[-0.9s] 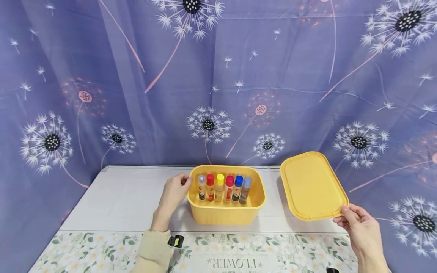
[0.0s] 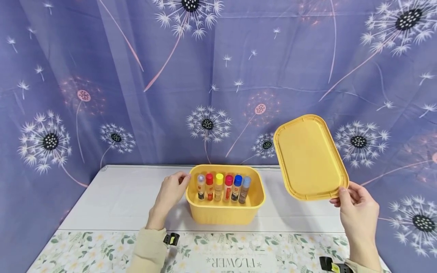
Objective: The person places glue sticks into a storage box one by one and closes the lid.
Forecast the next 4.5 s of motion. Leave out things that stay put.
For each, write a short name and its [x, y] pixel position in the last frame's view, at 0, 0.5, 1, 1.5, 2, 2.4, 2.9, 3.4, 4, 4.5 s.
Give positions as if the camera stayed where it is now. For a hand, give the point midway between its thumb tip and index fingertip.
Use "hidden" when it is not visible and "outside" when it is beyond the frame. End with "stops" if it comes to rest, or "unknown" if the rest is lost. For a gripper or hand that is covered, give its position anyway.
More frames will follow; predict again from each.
yellow plastic lid: [311, 158] [287, 144] [255, 150] [251, 148] [245, 146] [238, 151] [234, 162] [228, 176] [227, 181] [226, 183]
left hand: [192, 176] [204, 153] [215, 131] [210, 141] [207, 141] [201, 145] [197, 158] [193, 173] [192, 177] [191, 179]
right hand: [343, 184] [326, 171] [300, 170] [296, 166] [296, 156] [282, 156] [273, 165] [268, 178] [267, 181] [264, 185]

